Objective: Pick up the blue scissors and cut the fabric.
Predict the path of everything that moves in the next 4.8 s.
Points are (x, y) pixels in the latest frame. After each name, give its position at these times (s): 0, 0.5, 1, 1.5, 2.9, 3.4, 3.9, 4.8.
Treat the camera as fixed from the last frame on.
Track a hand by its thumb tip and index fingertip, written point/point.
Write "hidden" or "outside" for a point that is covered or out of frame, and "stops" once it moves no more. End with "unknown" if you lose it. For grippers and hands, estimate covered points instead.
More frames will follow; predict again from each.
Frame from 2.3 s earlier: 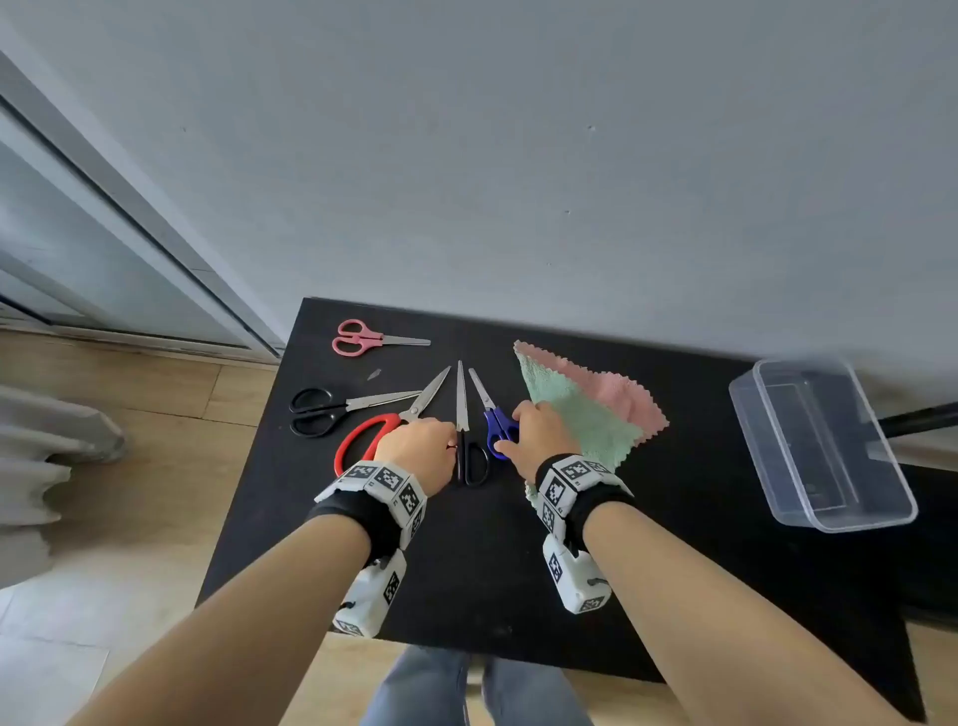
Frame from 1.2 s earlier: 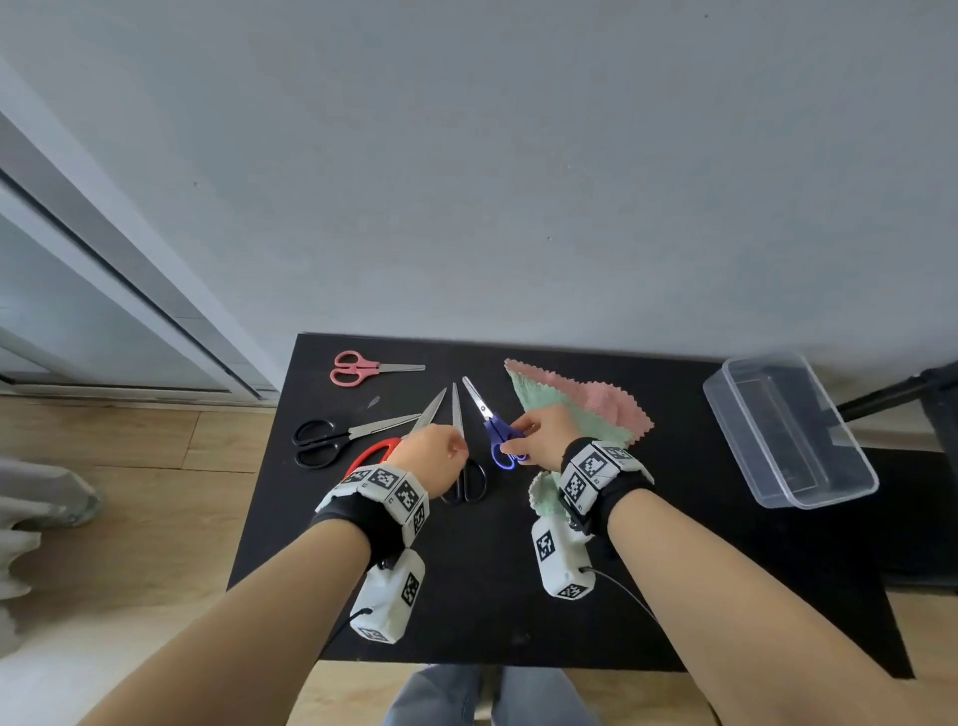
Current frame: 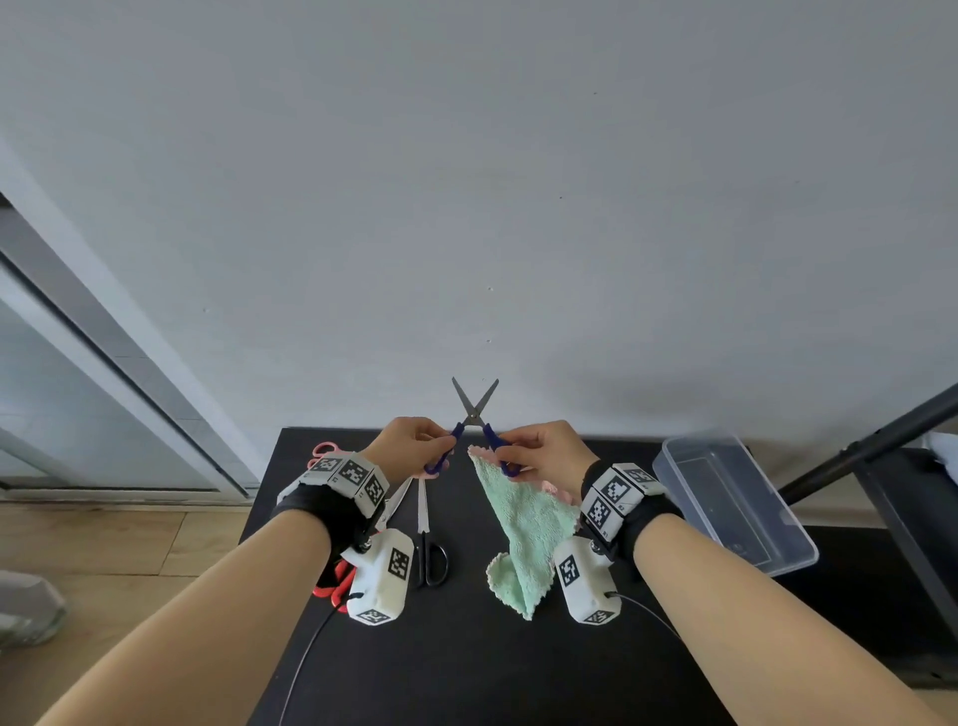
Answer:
blue-handled scissors: (474, 418) (483, 416) (468, 395) (453, 421) (495, 480) (496, 443) (496, 446) (483, 445)
left hand: (451, 440)/(449, 446) (451, 418)/(451, 425) (460, 402)/(464, 402) (455, 424)/(459, 425) (497, 485)/(497, 488) (499, 458)/(493, 453) (500, 452)/(494, 448) (484, 448)/(481, 444)
right hand: (495, 455)/(490, 444) (511, 449)/(503, 440) (488, 439)/(482, 427) (492, 454)/(491, 471) (542, 480)/(534, 469) (509, 452)/(506, 447) (498, 459)/(496, 451) (499, 464)/(498, 463)

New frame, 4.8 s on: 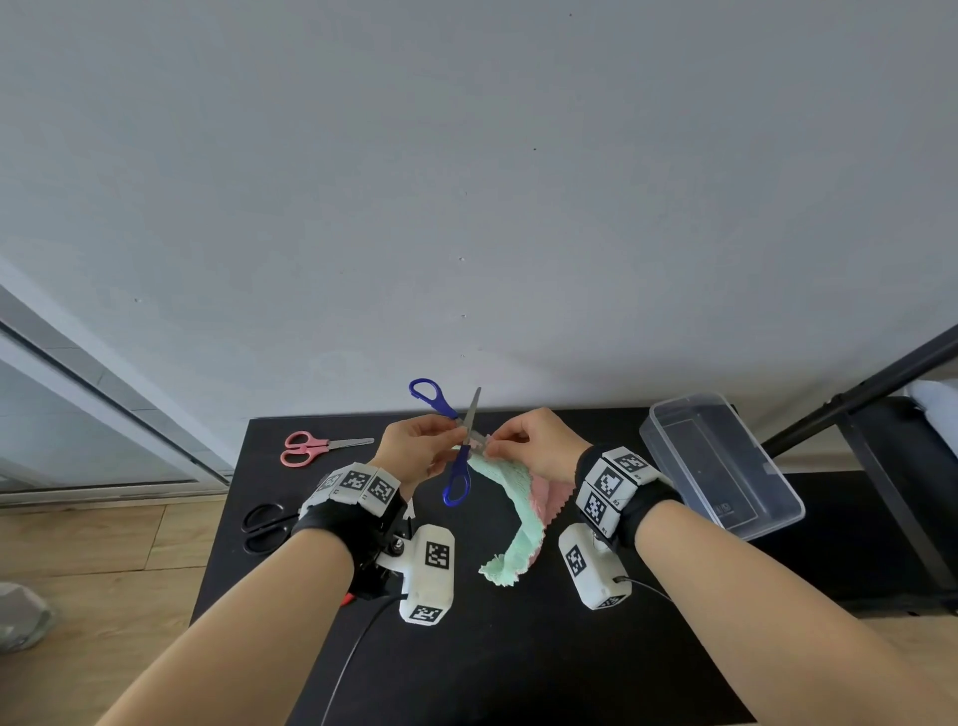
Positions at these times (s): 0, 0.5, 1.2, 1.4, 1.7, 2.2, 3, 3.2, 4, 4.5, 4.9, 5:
blue-handled scissors: (465, 430) (464, 429) (473, 424) (469, 422) (426, 409) (445, 406) (458, 413) (458, 415) (441, 415) (453, 411) stops
pink and green cloth: (528, 501) (533, 482) (533, 498) (535, 498) (530, 490) (498, 487) (497, 494) (497, 497) (501, 485) (498, 494) stops
left hand: (467, 433)/(464, 429) (466, 435)/(461, 430) (473, 428)/(470, 426) (468, 428)/(465, 426) (430, 412)/(429, 413) (446, 413)/(445, 411) (459, 423)/(462, 421) (460, 424)/(461, 423) (439, 423)/(442, 420) (451, 419)/(458, 419) (452, 423)/(454, 424) (449, 426)/(452, 425)
right hand: (483, 448)/(483, 446) (499, 424)/(499, 416) (479, 431)/(476, 432) (483, 434)/(481, 434) (511, 443)/(510, 437) (499, 415)/(491, 410) (466, 420)/(462, 421) (468, 422)/(464, 425) (489, 422)/(484, 421) (464, 419)/(462, 420) (468, 424)/(465, 424) (470, 426)/(466, 427)

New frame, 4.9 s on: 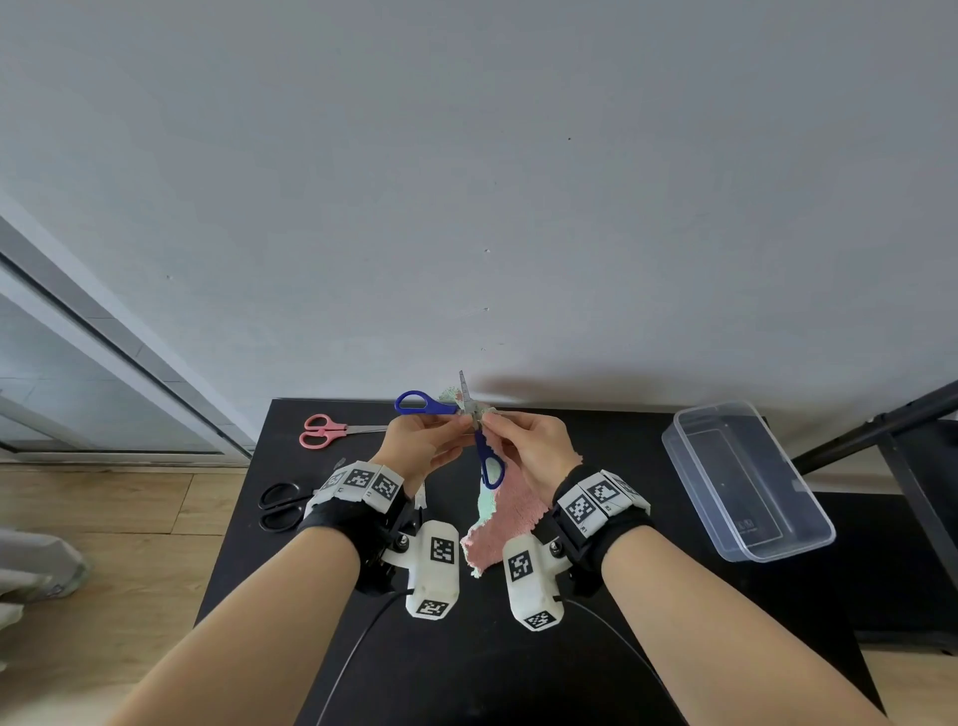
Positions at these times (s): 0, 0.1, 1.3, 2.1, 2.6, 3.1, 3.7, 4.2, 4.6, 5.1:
blue-handled scissors: (470, 409) (467, 409) (480, 409) (486, 421) (460, 447) (482, 412) (489, 423) (471, 440) (474, 446) (483, 453)
pink and green cloth: (509, 494) (507, 495) (514, 481) (515, 491) (527, 460) (515, 487) (519, 492) (526, 476) (524, 491) (516, 498)
left hand: (468, 417)/(470, 417) (465, 419)/(468, 419) (479, 423)/(478, 418) (485, 434)/(482, 428) (457, 452)/(457, 446) (480, 423)/(479, 418) (482, 431)/(480, 427) (469, 442)/(472, 436) (473, 449)/(474, 443) (484, 450)/(482, 446)
right hand: (484, 418)/(481, 418) (486, 421)/(482, 422) (493, 409)/(487, 410) (493, 417)/(490, 428) (536, 392)/(533, 406) (488, 410)/(482, 408) (495, 412)/(489, 416) (510, 403)/(508, 404) (488, 435)/(487, 427) (484, 453)/(497, 459)

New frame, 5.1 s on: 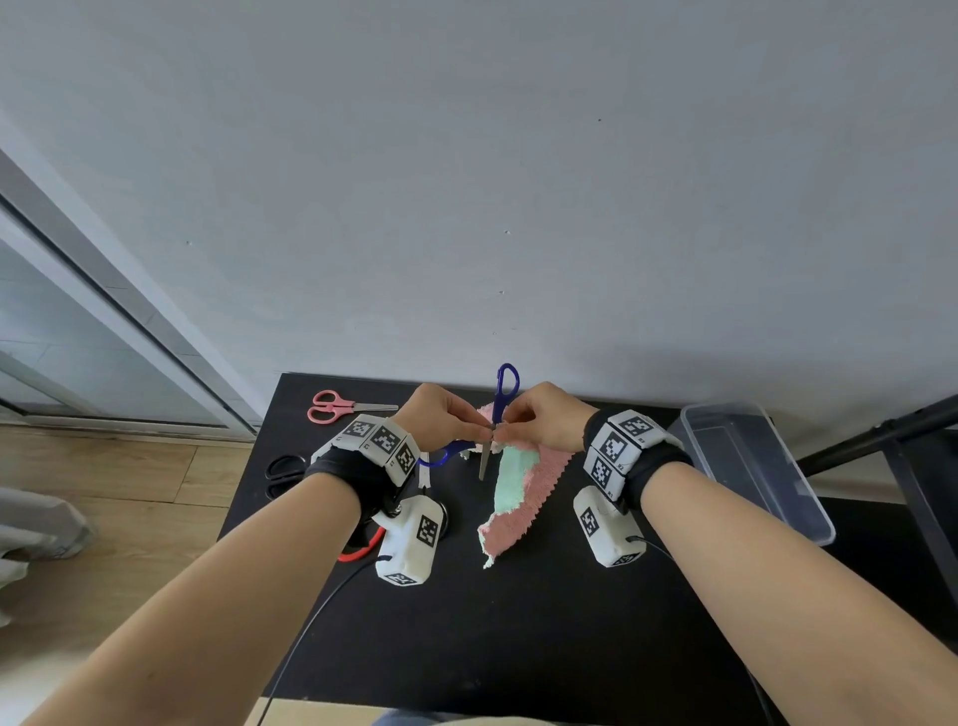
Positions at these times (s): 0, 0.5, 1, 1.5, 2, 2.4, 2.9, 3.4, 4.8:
blue-handled scissors: (491, 434) (489, 429) (455, 424) (467, 415) (480, 419) (481, 428) (477, 406) (480, 383) (445, 504)
pink and green cloth: (522, 479) (523, 470) (524, 465) (506, 478) stops
left hand: (492, 432)/(490, 427) (488, 431)/(487, 426) (453, 422)/(455, 419) (464, 413)/(467, 410) (475, 420)/(477, 417) (476, 426)/(482, 426) (466, 390)/(473, 409) (448, 391)/(445, 382) (444, 509)/(445, 509)
right hand: (492, 434)/(504, 441) (504, 427)/(508, 436) (524, 423)/(524, 425) (527, 431)/(522, 423) (528, 385)/(492, 360) (513, 411)/(494, 402) (518, 405)/(510, 395) (502, 428)/(496, 415) (506, 543)/(508, 541)

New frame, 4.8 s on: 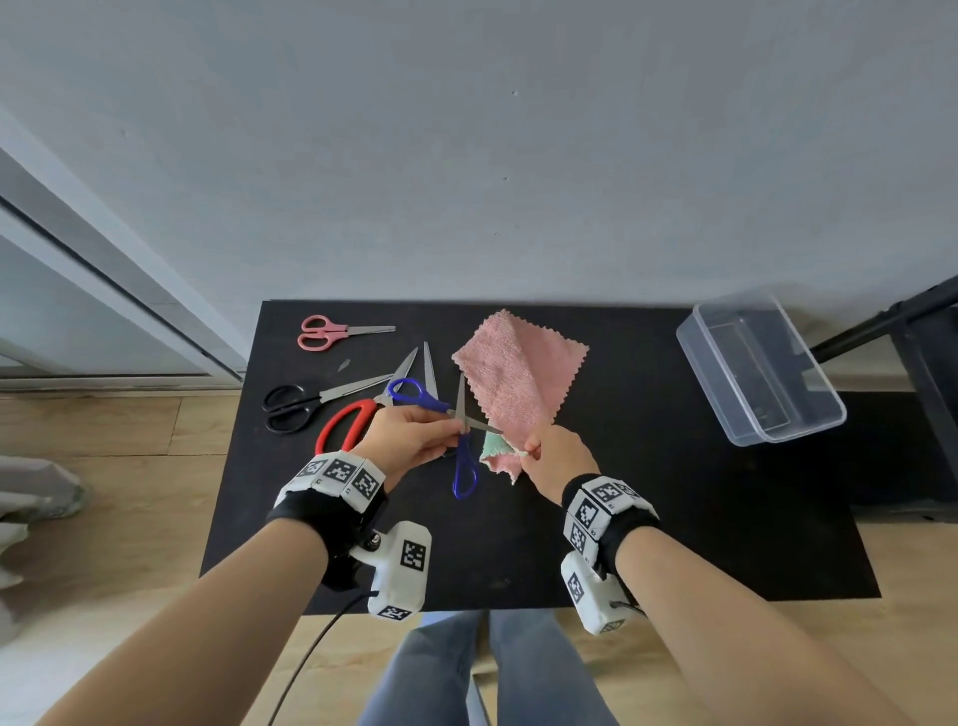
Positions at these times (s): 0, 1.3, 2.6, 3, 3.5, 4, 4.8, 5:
blue-handled scissors: (461, 418) (500, 330) (497, 321) (498, 321) (497, 333) (488, 343) (451, 338) (452, 334)
pink and green cloth: (518, 382) (542, 411) (548, 371) (538, 389) (532, 409) (534, 399) (519, 398) (504, 390)
left hand: (460, 422)/(461, 423) (502, 339)/(495, 332) (496, 329)/(490, 327) (498, 329)/(493, 325) (496, 342)/(495, 338) (481, 348)/(483, 344) (449, 342)/(444, 340) (451, 337)/(445, 334)
right hand: (524, 452)/(526, 450) (499, 343)/(498, 336) (545, 306)/(541, 302) (517, 321)/(510, 314) (498, 329)/(494, 335) (511, 323)/(508, 329) (527, 362)/(527, 349) (526, 360)/(521, 350)

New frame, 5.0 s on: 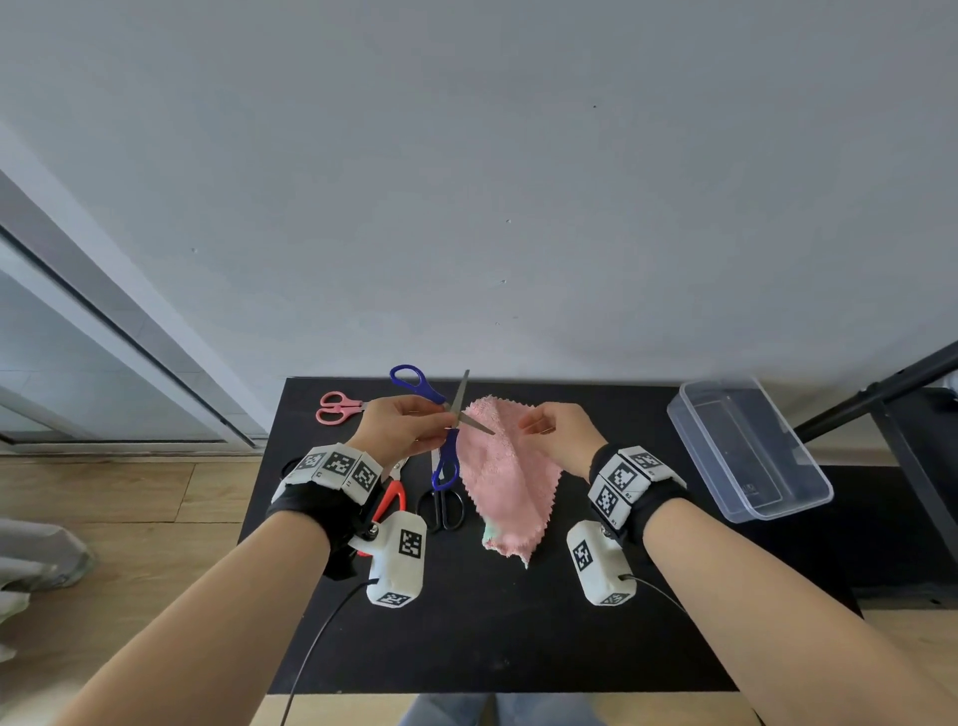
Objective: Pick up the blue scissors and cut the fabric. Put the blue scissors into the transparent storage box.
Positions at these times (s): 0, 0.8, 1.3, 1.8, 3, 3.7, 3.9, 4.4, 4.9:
blue-handled scissors: (455, 415) (465, 372) (480, 384) (470, 382) (660, 406) (742, 451) (736, 458) (734, 468) hidden
left hand: (454, 418)/(449, 414) (459, 373)/(457, 375) (415, 378)/(419, 380) (446, 429)/(454, 420) (633, 432)/(626, 446) (686, 466)/(687, 477) (692, 469)/(696, 478) (690, 463)/(693, 471) (627, 450)/(633, 457)
right hand: (522, 438)/(518, 428) (474, 416)/(473, 405) (500, 421)/(493, 412) (481, 413)/(476, 403) (654, 437)/(659, 416) (742, 476)/(751, 482) (737, 479)/(747, 481) (734, 488)/(751, 490) (710, 454)/(722, 462)

